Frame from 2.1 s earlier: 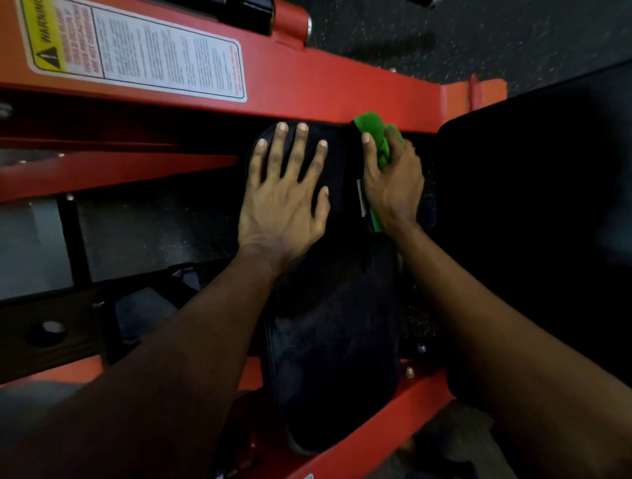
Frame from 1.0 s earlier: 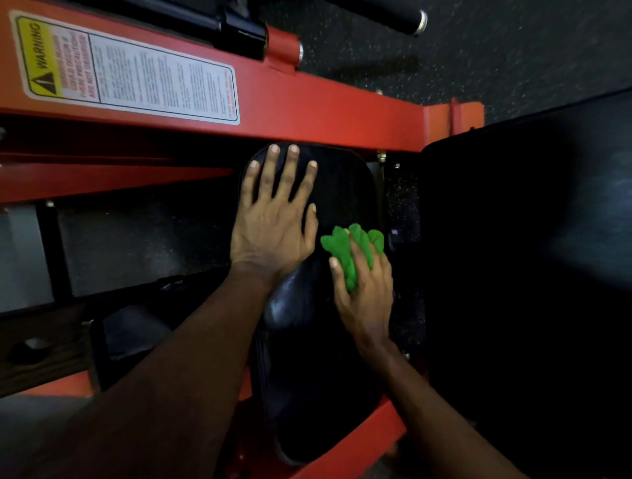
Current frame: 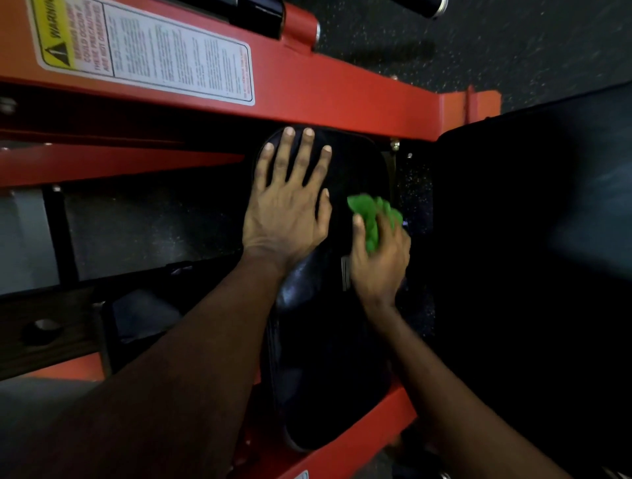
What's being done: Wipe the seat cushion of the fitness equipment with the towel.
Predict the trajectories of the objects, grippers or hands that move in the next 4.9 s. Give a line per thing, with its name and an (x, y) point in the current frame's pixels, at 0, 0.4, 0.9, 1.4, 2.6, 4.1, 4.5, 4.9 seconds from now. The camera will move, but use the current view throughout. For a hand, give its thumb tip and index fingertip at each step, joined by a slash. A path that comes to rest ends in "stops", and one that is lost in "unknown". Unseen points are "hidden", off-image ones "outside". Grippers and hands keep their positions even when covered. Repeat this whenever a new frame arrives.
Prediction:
green and black towel: (371, 219) (368, 201) (361, 162) (303, 309) (312, 224) (268, 213) (261, 169) (302, 151)
left hand: (322, 190)/(321, 142) (320, 192)/(318, 144) (309, 186)/(308, 136) (281, 189)/(274, 139) (285, 294)/(250, 258) (293, 298)/(260, 265) stops
right hand: (356, 212)/(372, 200) (354, 191)/(366, 179) (347, 165)/(356, 150) (288, 317)/(295, 287) (292, 240)/(304, 212) (257, 232)/(256, 191) (242, 190)/(255, 150) (287, 164)/(306, 133)

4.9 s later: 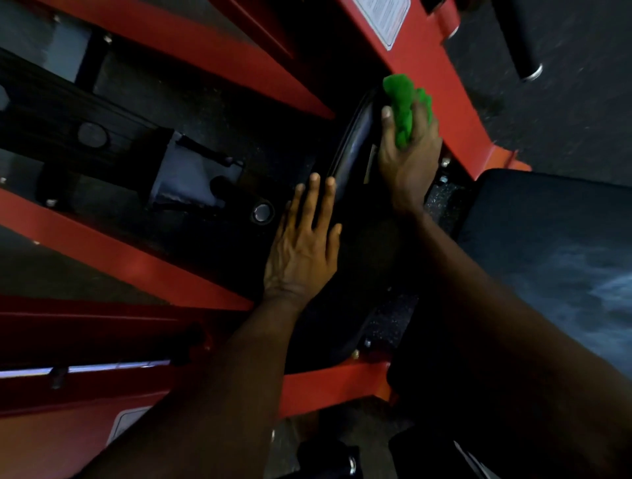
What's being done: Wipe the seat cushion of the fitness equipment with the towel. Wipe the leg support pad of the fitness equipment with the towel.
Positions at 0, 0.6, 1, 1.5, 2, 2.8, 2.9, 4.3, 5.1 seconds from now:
green and black towel: (403, 111) (365, 300) (386, 290) (330, 319) (340, 321) (389, 161) (398, 159) hidden hidden
right hand: (389, 113)/(411, 99) (350, 302)/(364, 288) (374, 289)/(386, 282) (321, 322)/(337, 298) (326, 326)/(343, 306) (375, 162)/(395, 147) (390, 162)/(407, 152) unknown

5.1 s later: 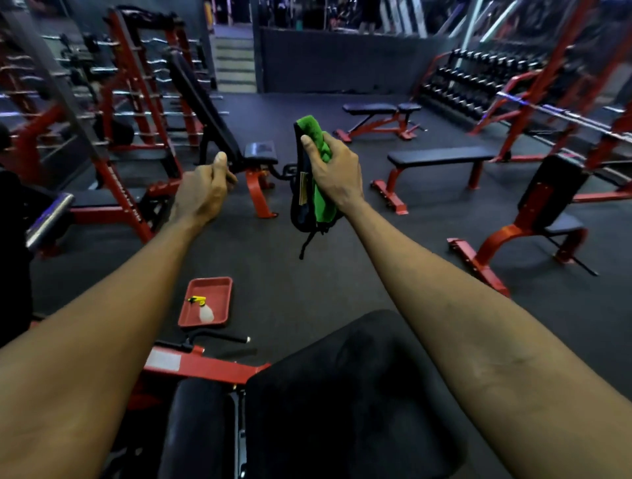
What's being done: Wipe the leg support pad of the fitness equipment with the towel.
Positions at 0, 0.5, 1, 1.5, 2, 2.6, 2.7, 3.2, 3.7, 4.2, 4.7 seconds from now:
green and black towel: (312, 178) (447, 175) (534, 181) (537, 157) (516, 142) (466, 122) (454, 111) (403, 93) (356, 79) (304, 66) (269, 62)
left hand: (228, 152)/(242, 184) (340, 141)/(338, 174) (440, 151)/(424, 180) (459, 132)/(444, 159) (455, 122)/(445, 144) (417, 102)/(410, 122) (406, 95)/(401, 115) (366, 81)/(355, 103) (319, 69)/(317, 85) (267, 54)/(266, 70) (235, 55)/(234, 67)
right hand: (312, 137)/(317, 152) (449, 131)/(450, 148) (542, 143)/(530, 154) (541, 124)/(530, 133) (519, 115)/(513, 128) (464, 99)/(460, 108) (452, 90)/(448, 100) (399, 73)/(398, 83) (351, 61)/(348, 68) (299, 49)/(297, 56) (263, 49)/(262, 54)

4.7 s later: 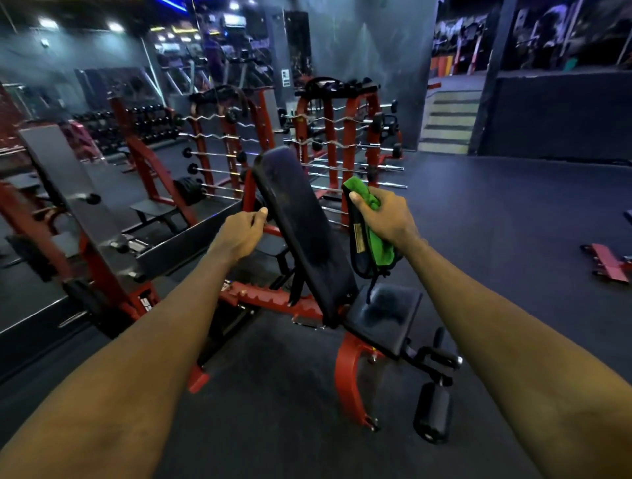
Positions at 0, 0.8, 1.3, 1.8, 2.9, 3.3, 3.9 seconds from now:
green and black towel: (367, 229) (312, 173) (300, 178) (274, 177) (278, 189) (286, 184) (273, 182)
left hand: (264, 209)/(263, 232) (253, 161)/(253, 157) (258, 162)/(260, 156) (265, 161)/(271, 154) (267, 161)/(272, 155) (267, 161)/(271, 155) (266, 158)/(267, 147)
right hand: (353, 194)/(356, 201) (299, 151)/(304, 156) (286, 162)/(292, 166) (268, 175)/(273, 171) (274, 186)/(279, 180) (280, 182)/(286, 181) (269, 180)/(274, 176)

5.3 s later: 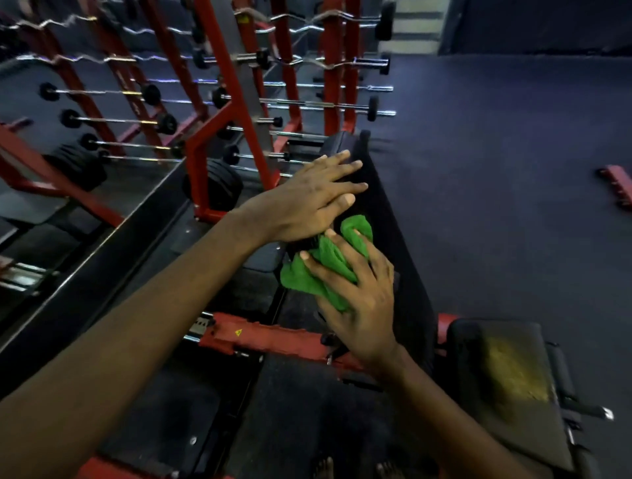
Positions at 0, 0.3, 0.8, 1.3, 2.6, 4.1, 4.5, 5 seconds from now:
green and black towel: (327, 265) (340, 287) (359, 304) (362, 304) (375, 323) (347, 206) (349, 197) (341, 184)
left hand: (350, 195)/(363, 181) (351, 199)/(366, 180) (365, 234)/(364, 215) (368, 249)/(357, 238) (372, 286)/(366, 258) (318, 266)/(296, 193) (303, 234)/(291, 188) (304, 234)/(296, 192)
right hand: (317, 280)/(313, 252) (328, 294)/(329, 270) (344, 303)/(357, 280) (350, 307)/(365, 281) (363, 331)/(381, 309) (298, 173)/(313, 167) (299, 163)/(313, 158) (299, 157)/(317, 146)

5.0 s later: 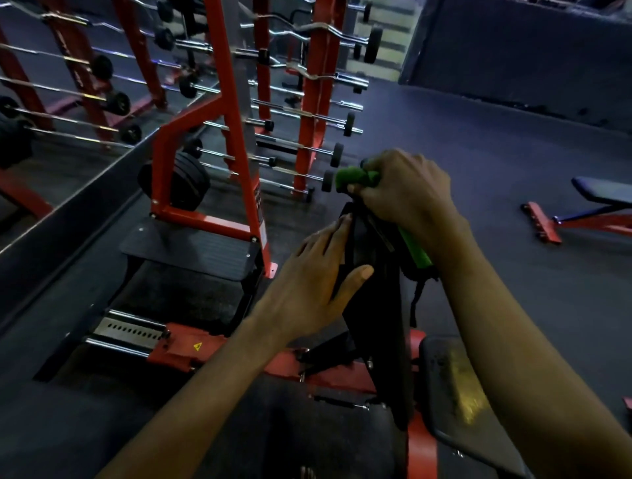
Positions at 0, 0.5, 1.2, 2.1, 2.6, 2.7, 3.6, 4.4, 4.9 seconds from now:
green and black towel: (390, 212) (388, 207) (373, 167) (371, 228) (372, 254) (374, 265) (398, 346) (419, 361) (414, 388)
left hand: (367, 267)/(347, 218) (364, 269)/(372, 228) (360, 265)/(374, 226) (363, 176)/(389, 175) (384, 195)/(400, 187) (387, 197)/(400, 189) (424, 282)/(417, 253) (416, 364)/(437, 325) (413, 374)/(433, 349)
right hand: (351, 179)/(366, 170) (357, 187)/(369, 187) (356, 166)/(358, 153) (355, 235)/(353, 224) (356, 276)/(352, 251) (358, 283)/(353, 257) (384, 356)/(383, 338) (408, 363)/(418, 350) (411, 387)/(423, 379)

